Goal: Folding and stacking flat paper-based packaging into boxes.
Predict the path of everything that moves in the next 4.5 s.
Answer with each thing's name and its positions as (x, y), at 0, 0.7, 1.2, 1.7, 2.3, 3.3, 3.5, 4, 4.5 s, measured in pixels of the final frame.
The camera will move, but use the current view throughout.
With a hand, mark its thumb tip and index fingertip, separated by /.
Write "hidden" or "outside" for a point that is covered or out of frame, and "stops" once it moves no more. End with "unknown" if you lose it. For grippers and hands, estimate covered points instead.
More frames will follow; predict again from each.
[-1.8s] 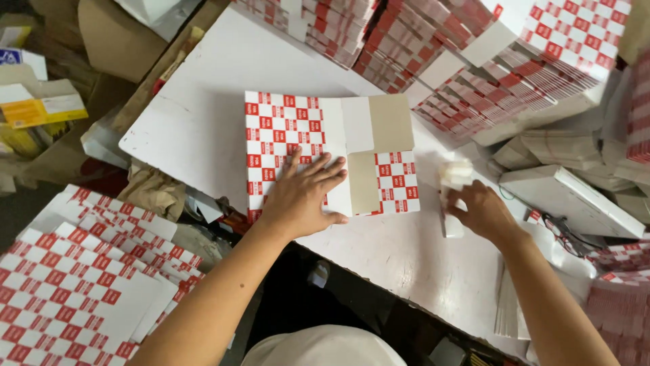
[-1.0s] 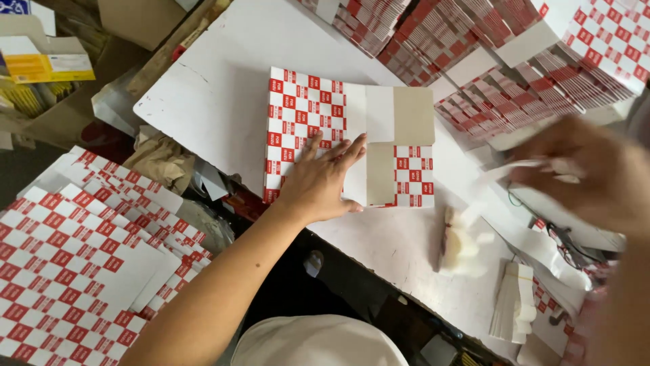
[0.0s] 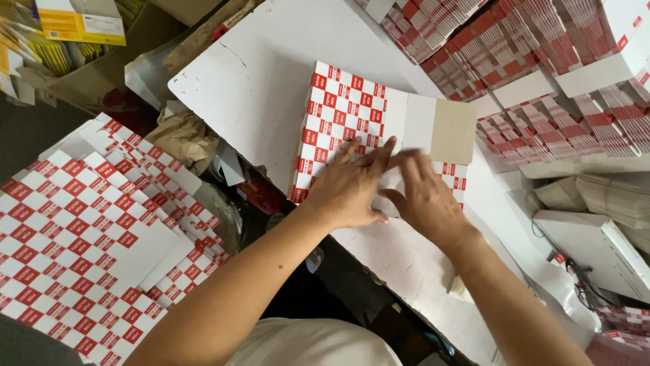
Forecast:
banded bundle of red-checkered flat cartons: (384, 145) (382, 167) (355, 169) outside hidden hidden hidden hidden hidden
large loose stack of red-checkered flat cartons: (86, 249) hidden hidden hidden hidden (99, 268) (91, 259) (83, 257) (81, 251)
left hand: (383, 221)/(391, 136) (344, 192)/(334, 122) (283, 203)/(286, 167) outside (423, 108)/(431, 100) (102, 262)/(116, 256) (93, 264)/(106, 259) (61, 288)/(88, 273) (50, 284)/(94, 264)
right hand: (384, 191)/(395, 157) (390, 252)/(406, 192) (461, 215)/(449, 189) outside (551, 214)/(572, 191) (189, 245)/(202, 196) (182, 229)/(209, 188) (191, 194)/(206, 176) (190, 199)/(192, 177)

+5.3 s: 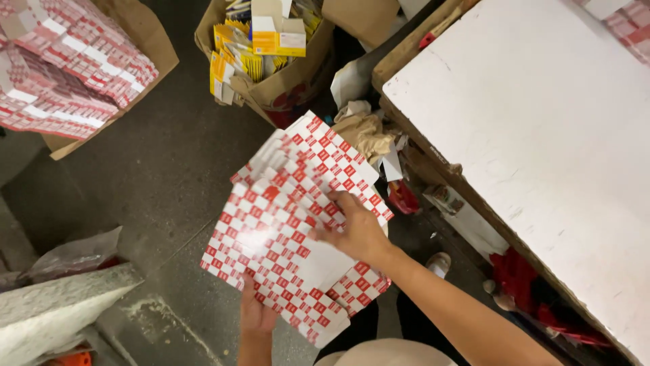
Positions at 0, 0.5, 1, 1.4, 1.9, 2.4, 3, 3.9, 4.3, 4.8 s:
large loose stack of red-checkered flat cartons: (284, 249) (275, 281) outside outside outside outside outside outside outside outside
left hand: (246, 274)/(263, 257) (238, 324)/(256, 281) (392, 205)/(411, 153) (517, 168)/(535, 139) (572, 168)/(566, 172) outside outside outside outside outside
right hand: (313, 232)/(332, 196) (346, 347)/(340, 272) outside outside outside outside outside outside outside outside

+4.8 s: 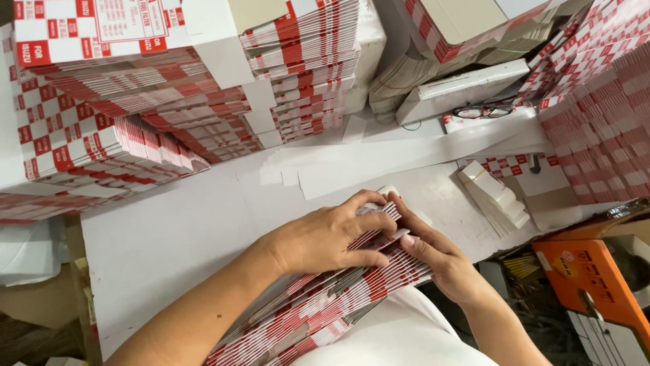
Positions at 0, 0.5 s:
large loose stack of red-checkered flat cartons: (325, 297) (316, 314)
left hand: (385, 257)/(390, 236) (367, 232)/(381, 215)
right hand: (406, 236)/(393, 200) (412, 242)/(405, 221)

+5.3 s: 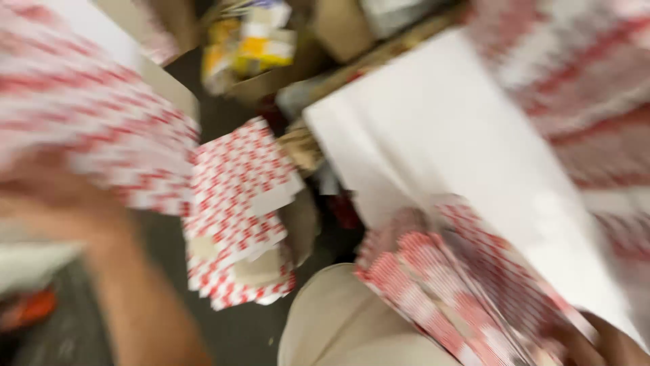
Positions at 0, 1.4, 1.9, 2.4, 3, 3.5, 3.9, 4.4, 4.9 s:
large loose stack of red-checkered flat cartons: hidden outside outside outside outside outside (621, 364) (586, 343) (561, 338)
thin batch of red-checkered flat cartons: (96, 112) (513, 255) (563, 244) (506, 297) (571, 313) (540, 286) (527, 286) (530, 279) (513, 296)
left hand: (161, 134)/(147, 108) (626, 298)/outside outside/(624, 300) (556, 267)/(553, 275) (559, 347)/(549, 298) (513, 345)/(530, 294) (520, 319)/(520, 281) (431, 175)/(455, 206) (435, 236)/(443, 222)

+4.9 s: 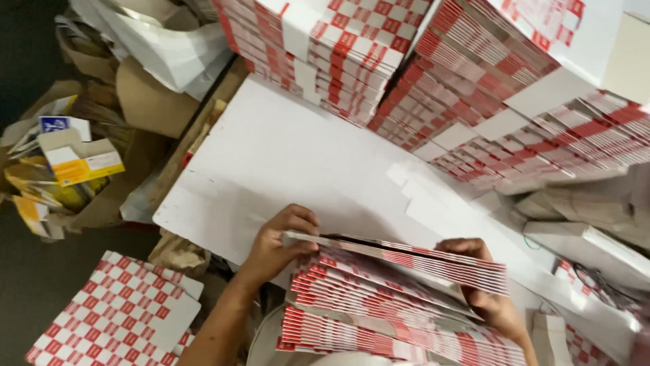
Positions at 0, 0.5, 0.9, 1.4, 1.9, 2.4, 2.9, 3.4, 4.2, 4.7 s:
large loose stack of red-checkered flat cartons: (391, 315) (384, 315) (379, 299) (381, 293) (378, 302) (378, 314) (337, 325) (337, 325) (390, 312) (393, 330)
thin batch of red-checkered flat cartons: (396, 256) (391, 260) (388, 274) (386, 272) (382, 281) (396, 271) (409, 246) (321, 200) (313, 176) (313, 176)
batch of red-checkered flat cartons: hidden hidden hidden hidden hidden hidden hidden hidden (385, 288) (387, 302)
single red-checkered flat carton: hidden (406, 248) (397, 227) (418, 195) (417, 198) (396, 264) (409, 241) (321, 197) (313, 176) (313, 176)
left hand: (315, 243)/(313, 228) (307, 273)/(301, 263) (310, 281)/(304, 273) (312, 282)/(305, 274) (312, 281)/(306, 272) (316, 259)/(300, 216) (337, 222)/(336, 227) (233, 195)/(230, 189) (302, 263)/(345, 252) (299, 227)/(338, 229)
right hand: (459, 287)/(456, 250) (483, 276)/(451, 239) (483, 231)/(463, 202) (490, 201)/(490, 199) (498, 188)/(499, 178) (424, 245)/(425, 239) (442, 226)/(428, 226) (379, 186)/(373, 165) (472, 281)/(457, 264) (346, 300)/(339, 264)

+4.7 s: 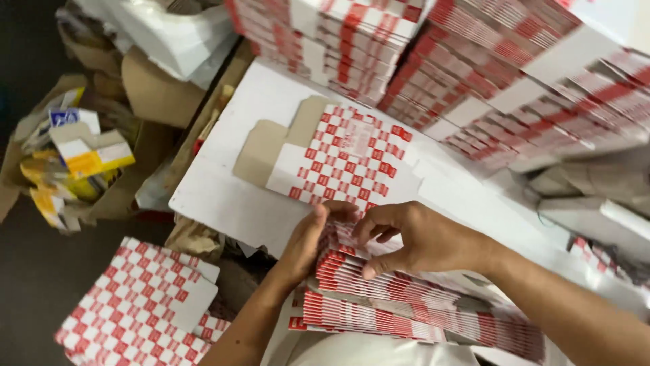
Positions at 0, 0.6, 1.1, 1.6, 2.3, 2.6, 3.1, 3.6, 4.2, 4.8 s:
large loose stack of red-checkered flat cartons: (416, 300) (392, 301) (391, 303) (392, 303) (400, 305) (412, 305) (412, 305) (412, 305) (420, 297) (443, 292)
batch of red-checkered flat cartons: (406, 277) (395, 266) (392, 266) (393, 267) (396, 268) (400, 242) (403, 244) (351, 161) (329, 161) (329, 161)
left hand: (314, 205)/(353, 209) (311, 204)/(351, 211) (311, 205)/(351, 212) (313, 204)/(353, 210) (315, 202)/(356, 212) (323, 218)/(357, 206) (360, 255)/(359, 218) (269, 212)/(257, 181) (303, 221)/(328, 220) (490, 266)/(477, 248)
right hand: (366, 275)/(356, 241) (361, 278)/(346, 239) (355, 283)/(333, 240) (357, 284)/(328, 246) (359, 302)/(325, 258) (375, 255)/(335, 222) (375, 254)/(366, 201) (325, 234)/(305, 171) (500, 244)/(489, 225) (543, 318)/(530, 295)

